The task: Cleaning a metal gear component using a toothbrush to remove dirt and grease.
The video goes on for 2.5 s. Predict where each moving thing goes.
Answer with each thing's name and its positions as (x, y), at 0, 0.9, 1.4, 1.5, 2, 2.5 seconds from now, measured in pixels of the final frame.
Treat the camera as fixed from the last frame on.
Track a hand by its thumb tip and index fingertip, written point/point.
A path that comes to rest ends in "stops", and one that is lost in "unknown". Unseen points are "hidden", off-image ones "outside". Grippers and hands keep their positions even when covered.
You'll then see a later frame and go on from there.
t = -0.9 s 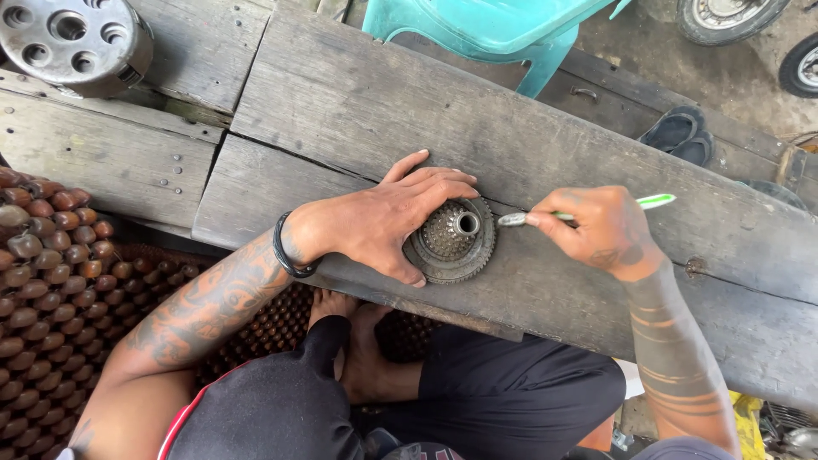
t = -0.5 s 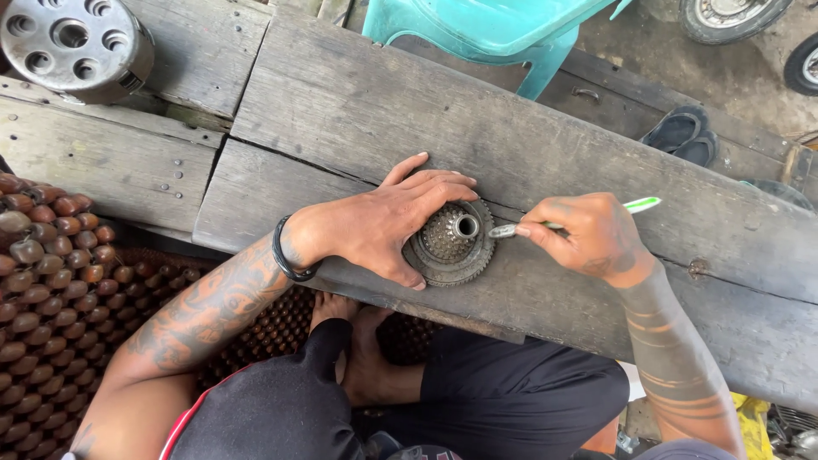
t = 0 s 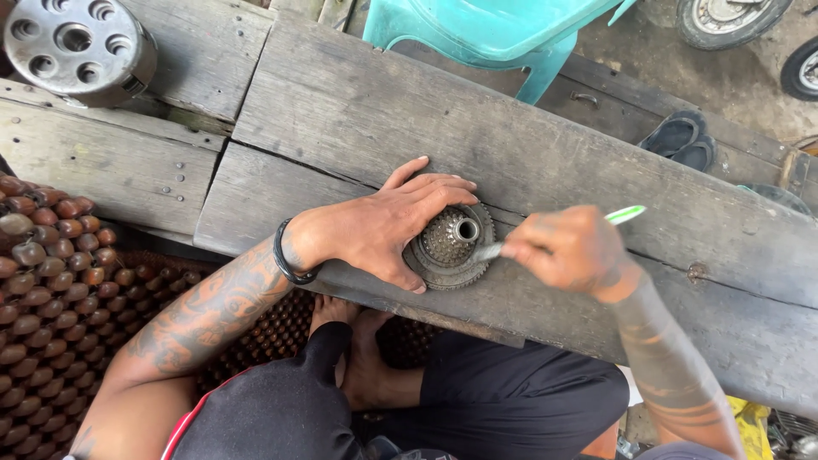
green and white toothbrush: (559, 234) (534, 253) (554, 237) (578, 220) (562, 234) (533, 255)
right hand: (502, 251)/(512, 251) (478, 278)/(489, 267) (494, 258)/(508, 254) (521, 230)/(529, 228) (497, 255)/(511, 251) (475, 280)/(486, 268)

